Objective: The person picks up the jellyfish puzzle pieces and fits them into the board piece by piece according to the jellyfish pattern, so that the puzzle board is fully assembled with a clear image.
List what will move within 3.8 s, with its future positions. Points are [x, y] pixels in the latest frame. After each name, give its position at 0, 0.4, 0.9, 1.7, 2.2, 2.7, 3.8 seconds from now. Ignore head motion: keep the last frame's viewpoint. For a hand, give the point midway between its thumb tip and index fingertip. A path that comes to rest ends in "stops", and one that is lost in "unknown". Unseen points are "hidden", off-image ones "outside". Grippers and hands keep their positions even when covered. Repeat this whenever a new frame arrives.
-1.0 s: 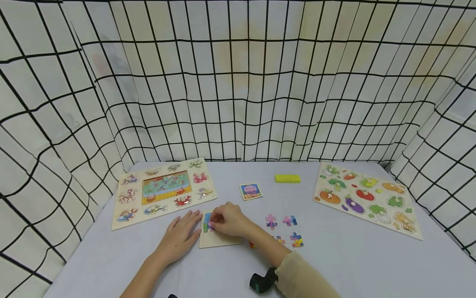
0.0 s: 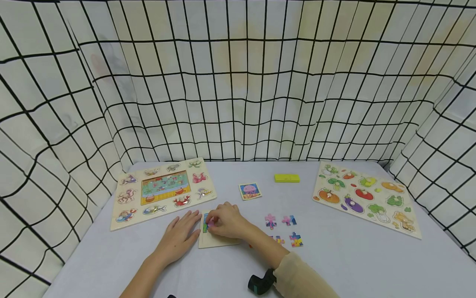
right hand: [199, 226] [199, 227] [209, 221] [234, 213] [250, 213] [256, 218] [260, 215]

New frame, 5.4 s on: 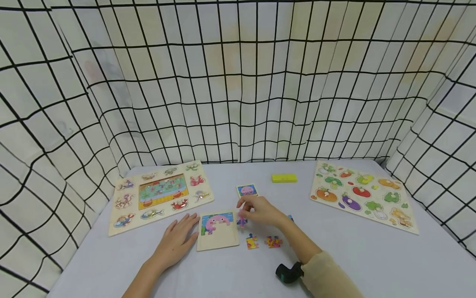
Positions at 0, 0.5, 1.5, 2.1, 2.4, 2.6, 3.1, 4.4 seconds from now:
pink and purple jigsaw piece: [242, 219] [230, 222] [218, 227] stops
right hand: [229, 211] [218, 215] [206, 219] [205, 221] [204, 223] [204, 223] [204, 223] [223, 210]

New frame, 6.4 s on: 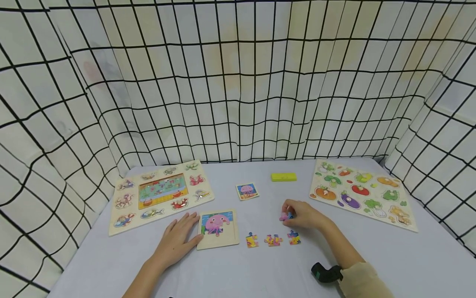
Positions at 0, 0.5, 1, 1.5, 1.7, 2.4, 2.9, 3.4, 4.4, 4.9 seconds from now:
blue and pink jigsaw piece: [286, 217] [281, 212] [264, 214] [245, 220] [241, 221] [229, 224] [227, 225] stops
right hand: [274, 217] [267, 214] [251, 210] [235, 215] [230, 217] [218, 220] [215, 222] [212, 224] [213, 222] [223, 223]

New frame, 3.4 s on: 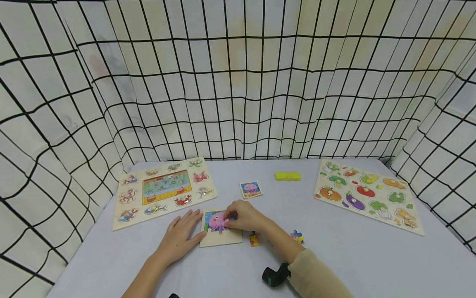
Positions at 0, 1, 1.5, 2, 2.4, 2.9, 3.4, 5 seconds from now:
yellow and orange corner jigsaw piece: [254, 240] [254, 240] [254, 240] [254, 240] [254, 240] [255, 240] [255, 235] [221, 229]
right hand: [216, 222] [216, 220] [227, 221] [236, 228] [243, 236] [245, 238] [245, 234] [210, 224]

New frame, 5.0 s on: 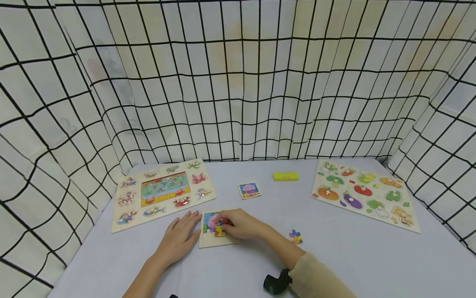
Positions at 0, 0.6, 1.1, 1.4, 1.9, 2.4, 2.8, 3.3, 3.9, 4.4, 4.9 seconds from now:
yellow and orange corner jigsaw piece: [220, 230] [210, 235] stops
right hand: [209, 225] [200, 229] [197, 232] [198, 232] [201, 231] [200, 231] [203, 232] [204, 231] [204, 230] [200, 233] [199, 235]

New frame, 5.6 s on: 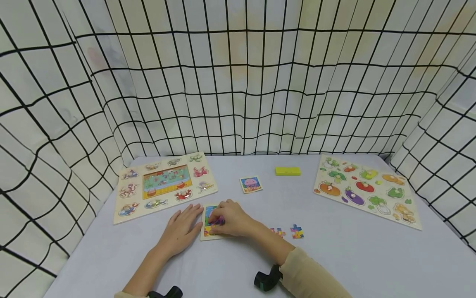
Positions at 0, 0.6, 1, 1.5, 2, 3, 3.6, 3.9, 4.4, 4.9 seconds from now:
orange and pink jigsaw piece: [277, 233] [277, 233] [277, 233] [277, 233] [277, 233] [277, 235] [276, 239] [271, 238] [257, 230] [244, 225]
right hand: [201, 227] [211, 219] [210, 220] [224, 217] [250, 220] [271, 233] [269, 235] [264, 232] [249, 224] [235, 221]

